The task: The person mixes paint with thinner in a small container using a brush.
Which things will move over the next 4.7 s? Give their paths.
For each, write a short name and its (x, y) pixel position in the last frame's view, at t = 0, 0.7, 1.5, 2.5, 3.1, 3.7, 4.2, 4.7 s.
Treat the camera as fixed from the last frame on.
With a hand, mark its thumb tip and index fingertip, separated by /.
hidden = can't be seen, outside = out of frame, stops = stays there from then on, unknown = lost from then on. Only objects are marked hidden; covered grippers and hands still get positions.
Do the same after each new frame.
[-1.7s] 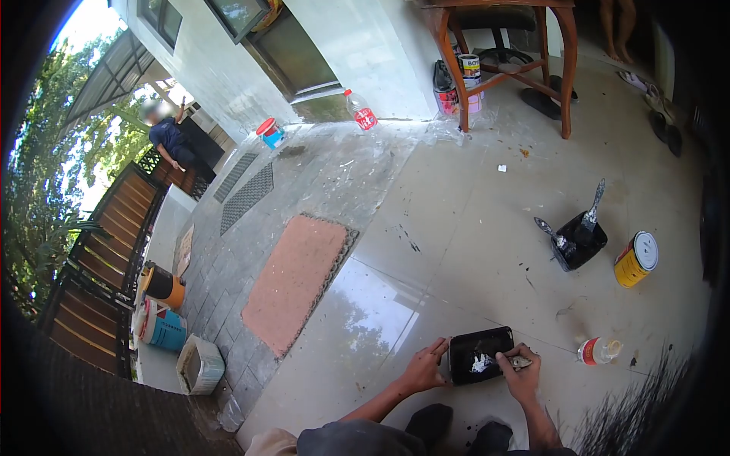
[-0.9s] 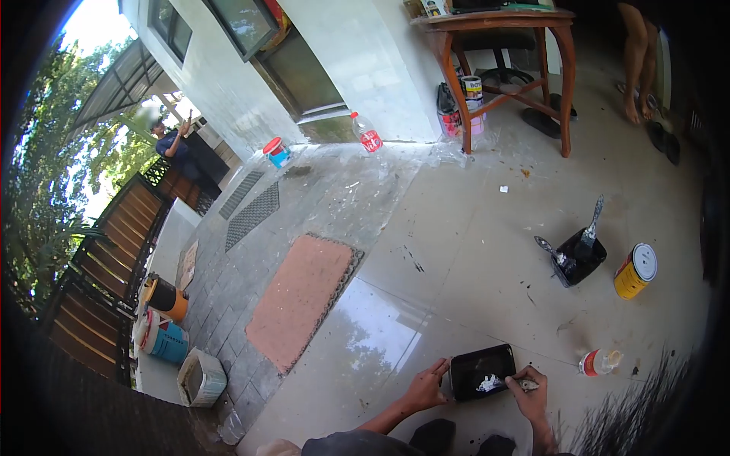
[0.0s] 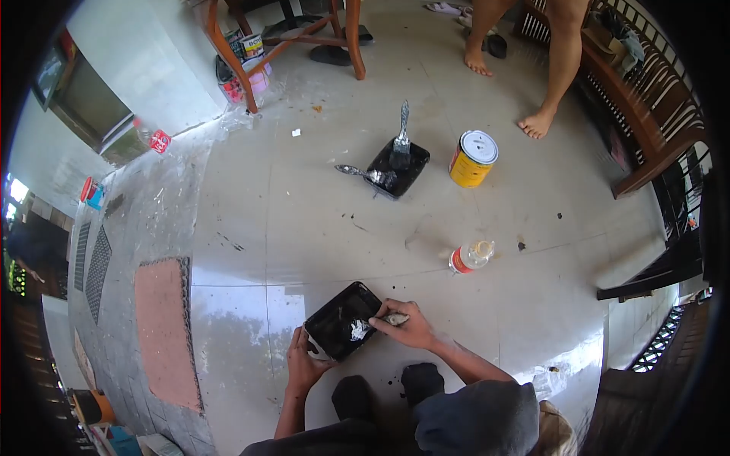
paintbrush with pale handle and white-stained ferrule: (370, 326) (380, 304) (374, 305) (351, 325) (346, 319) (368, 310) (367, 322) (357, 321)
right hand: (372, 321)/(379, 320) (387, 296)/(392, 301) (373, 298)/(382, 299) (351, 317)/(359, 320) (348, 312)/(357, 315) (374, 303)/(384, 308) (371, 319)/(381, 324) (363, 314)/(372, 320)

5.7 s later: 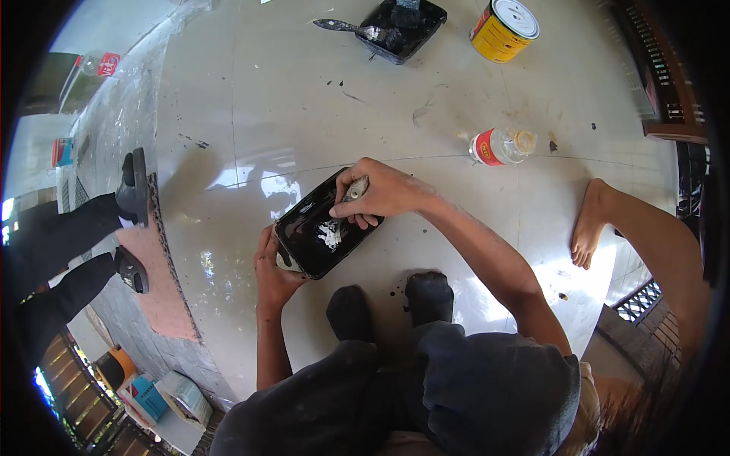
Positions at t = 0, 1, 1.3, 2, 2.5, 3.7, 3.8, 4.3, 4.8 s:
paintbrush with pale handle and white-stained ferrule: (338, 219) (362, 206) (330, 222) (337, 231) (362, 206) (356, 210) (358, 204) (371, 201) (359, 220)
left hand: (320, 265)/(292, 226) (318, 264)/(291, 219) (320, 263)/(292, 217) (319, 261)/(292, 219) (320, 262)/(289, 218) (316, 273)/(278, 216) (313, 272)/(274, 219) (318, 264)/(288, 224) (317, 259)/(295, 220)
right hand: (334, 214)/(347, 212) (359, 199)/(369, 193) (332, 212)/(343, 205) (334, 230)/(346, 220) (362, 202)/(369, 193) (360, 204)/(368, 182) (357, 201)/(367, 183) (370, 195)/(384, 191) (357, 215)/(371, 206)

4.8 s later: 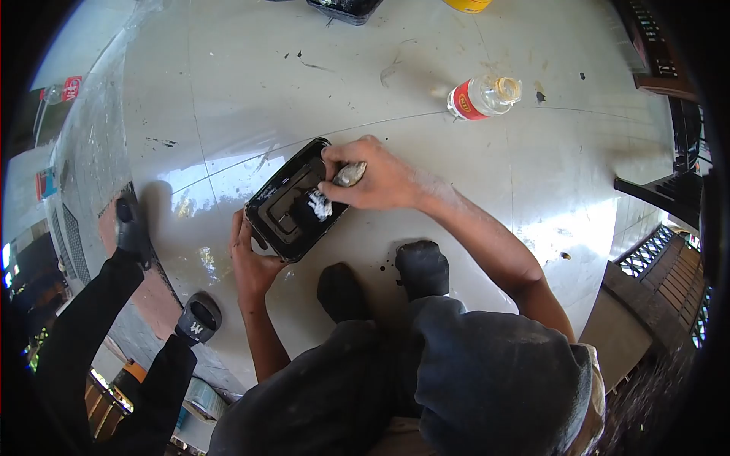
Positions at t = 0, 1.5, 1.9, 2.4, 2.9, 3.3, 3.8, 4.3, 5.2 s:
paintbrush with pale handle and white-stained ferrule: (328, 195) (339, 173) (316, 178) (315, 219) (324, 195) (336, 189) (318, 182) (312, 217) (382, 152)
right hand: (325, 190)/(340, 178) (335, 168)/(349, 157) (317, 169)/(332, 162) (312, 217)/(325, 205) (318, 196)/(336, 182) (333, 183)/(346, 173) (317, 176)/(332, 167) (309, 213)/(324, 200) (413, 134)/(431, 145)

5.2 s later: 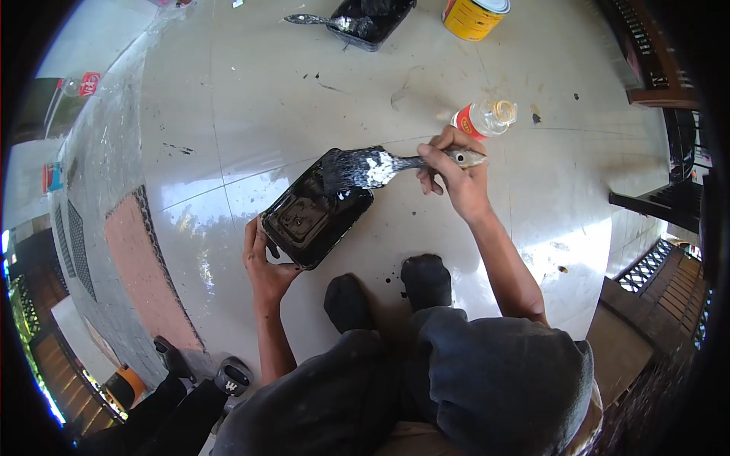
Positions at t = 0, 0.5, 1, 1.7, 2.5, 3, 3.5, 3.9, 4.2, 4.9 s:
black rectangular plastic container: (315, 210) (312, 204) (314, 203) (321, 206) (319, 206) (317, 205) (310, 198) (296, 148) (286, 63) outside
paintbrush with pale handle and white-stained ferrule: (395, 165) (370, 190) (361, 194) (358, 190) (365, 188) (376, 173) (400, 158) (429, 137) (433, 150) (417, 165)
left hand: (308, 250)/(274, 211) (307, 247)/(270, 205) (309, 245)/(272, 203) (310, 249)/(276, 203) (312, 250)/(274, 205) (312, 250)/(273, 208) (308, 243)/(266, 202) (289, 196)/(251, 161) (275, 127)/(228, 77) (303, 13)/outside
right hand: (422, 150)/(437, 160) (381, 180)/(397, 186) (373, 189)/(387, 190) (362, 185)/(377, 183) (376, 176)/(393, 181) (401, 153)/(412, 165) (434, 143)/(441, 159) (467, 132)/(463, 145) (465, 146)/(461, 156) (446, 159)/(448, 170)

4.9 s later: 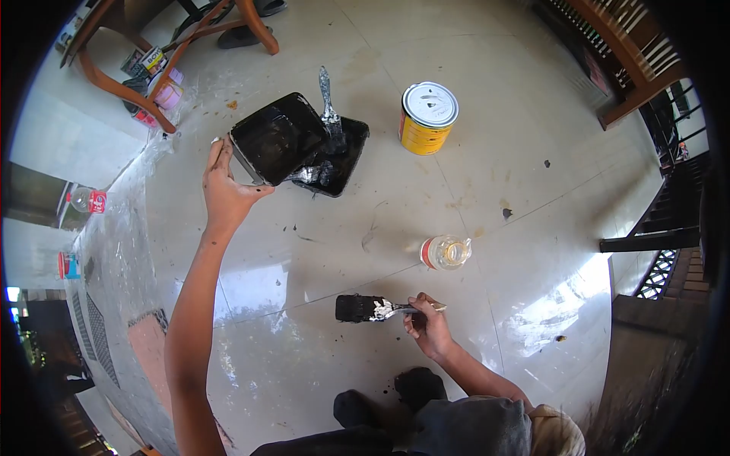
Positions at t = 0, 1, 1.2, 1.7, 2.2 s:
black rectangular plastic container: (278, 139) (293, 129) (293, 128) (291, 128) (298, 133)
left hand: (264, 187)/(226, 141) (281, 172)/(253, 119) (284, 168)/(258, 117) (280, 169)/(256, 116) (284, 170)/(273, 113)

